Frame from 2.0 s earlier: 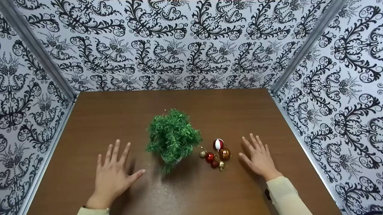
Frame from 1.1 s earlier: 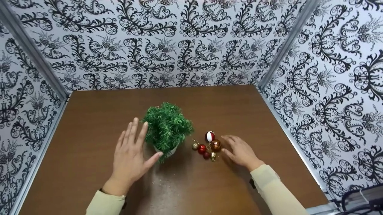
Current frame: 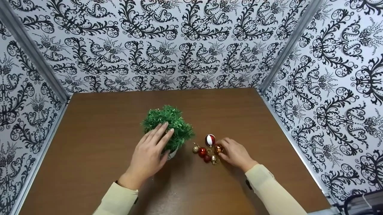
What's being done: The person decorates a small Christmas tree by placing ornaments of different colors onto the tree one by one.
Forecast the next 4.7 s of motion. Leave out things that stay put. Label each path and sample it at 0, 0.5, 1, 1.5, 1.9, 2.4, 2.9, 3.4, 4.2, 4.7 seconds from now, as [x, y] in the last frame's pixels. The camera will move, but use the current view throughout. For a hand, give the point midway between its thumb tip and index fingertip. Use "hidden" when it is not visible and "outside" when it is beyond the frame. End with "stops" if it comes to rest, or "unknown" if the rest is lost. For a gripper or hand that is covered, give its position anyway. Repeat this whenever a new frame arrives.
large orange-gold ball ornament: [218, 148] [221, 146] [211, 145] [200, 146] [192, 146] [188, 148] [186, 149] [183, 158] [169, 168] [174, 162]
left hand: [172, 142] [171, 142] [172, 142] [172, 142] [175, 144] [171, 148] [175, 155] [172, 153] [173, 149] [173, 148]
right hand: [219, 150] [220, 148] [211, 146] [202, 147] [195, 148] [192, 151] [190, 152] [186, 159] [177, 153] [180, 149]

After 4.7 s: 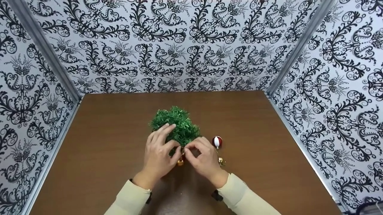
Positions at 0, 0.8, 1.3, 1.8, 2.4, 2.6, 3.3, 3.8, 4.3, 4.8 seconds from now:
left hand: [180, 148] [177, 144] [177, 143] [176, 143] [184, 139] [183, 138] [183, 138] [184, 138] [177, 139] [175, 140]
right hand: [186, 150] [187, 144] [187, 145] [185, 147] [205, 140] [216, 145] [220, 161] stops

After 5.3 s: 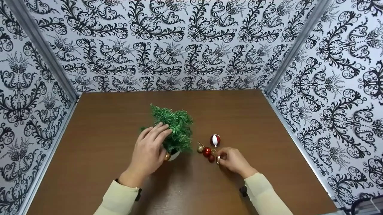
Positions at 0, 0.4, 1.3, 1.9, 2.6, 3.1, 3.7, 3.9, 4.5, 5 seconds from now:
small shiny gold ornament: [218, 158] [218, 159] [218, 151] [196, 147] [186, 146] [183, 151] [176, 159] [180, 152] [176, 148] [174, 155]
left hand: [167, 139] [164, 139] [165, 140] [171, 141] [178, 151] [177, 146] [178, 146] [175, 144] [172, 140] [171, 144]
right hand: [219, 160] [219, 160] [219, 152] [197, 150] [188, 149] [185, 152] [181, 152] [183, 145] [182, 140] [180, 145]

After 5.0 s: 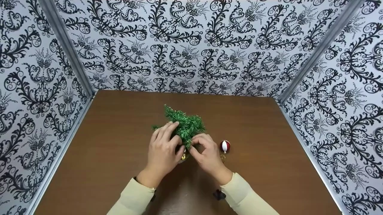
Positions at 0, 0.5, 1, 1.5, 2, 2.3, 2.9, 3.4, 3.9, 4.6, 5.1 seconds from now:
small dark red ball ornament: hidden hidden [220, 165] [221, 163] [222, 162] [222, 162] [223, 162] [223, 163] [223, 163] [225, 162] [229, 156]
left hand: [182, 146] [189, 139] [190, 139] [190, 139] [185, 140] [179, 140] [172, 141] stops
right hand: [191, 149] [211, 146] [223, 163] [221, 165] [222, 165] [223, 164] [223, 164] [223, 165] [223, 165] [225, 163] [229, 158]

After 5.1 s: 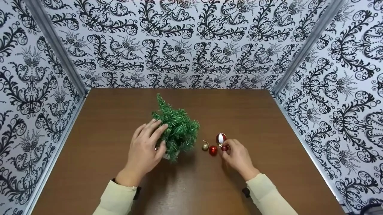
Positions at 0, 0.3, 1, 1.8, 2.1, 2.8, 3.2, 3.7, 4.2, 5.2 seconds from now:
small dark red ball ornament: [225, 148] [223, 147] [201, 151] [175, 157] [174, 158] [170, 160] hidden hidden hidden hidden
left hand: [166, 134] [167, 134] [167, 134] [177, 150] [169, 153] [168, 153] [167, 157] [165, 153] stops
right hand: [225, 150] [223, 149] [204, 151] [186, 156] [183, 157] [176, 156] [176, 156] [178, 150] stops

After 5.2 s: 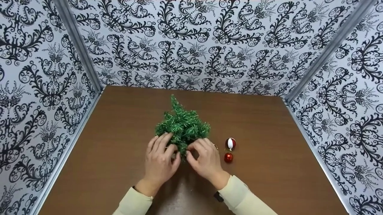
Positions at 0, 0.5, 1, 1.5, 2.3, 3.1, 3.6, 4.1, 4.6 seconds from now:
left hand: [177, 152] [179, 143] [183, 141] [185, 141] [180, 140] [173, 138] [169, 137] stops
right hand: [189, 152] [207, 145] [232, 155] [227, 157] stops

